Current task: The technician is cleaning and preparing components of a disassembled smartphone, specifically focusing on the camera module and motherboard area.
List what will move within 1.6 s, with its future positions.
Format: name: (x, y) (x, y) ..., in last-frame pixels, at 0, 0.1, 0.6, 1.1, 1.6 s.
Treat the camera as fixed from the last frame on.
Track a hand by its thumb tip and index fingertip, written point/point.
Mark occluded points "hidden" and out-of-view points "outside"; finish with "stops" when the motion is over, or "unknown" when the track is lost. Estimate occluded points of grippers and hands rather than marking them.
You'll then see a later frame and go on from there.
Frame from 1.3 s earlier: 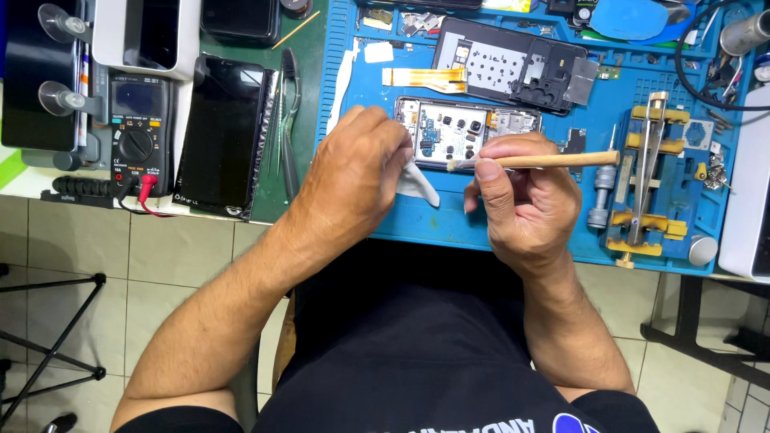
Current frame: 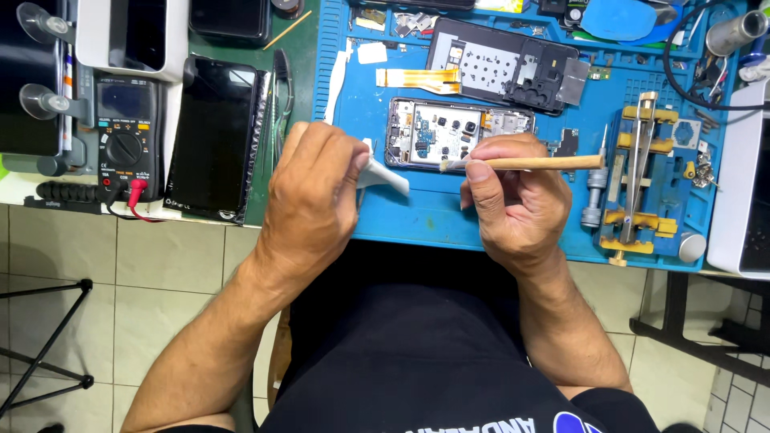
white cleaning cloth: (378, 173) (375, 173) (405, 190) (309, 140) (266, 137)
wooden-handled brush: (523, 164) (518, 166) (518, 166) (546, 159) (397, 204)
left hand: (364, 149)/(365, 157) (362, 151)/(363, 157) (400, 158)/(400, 167) (290, 119)/(292, 119) (394, 230)/(400, 208)
right hand: (479, 160)/(478, 155) (475, 162)/(475, 157) (474, 161)/(476, 157) (495, 163)/(500, 149) (394, 236)/(400, 222)

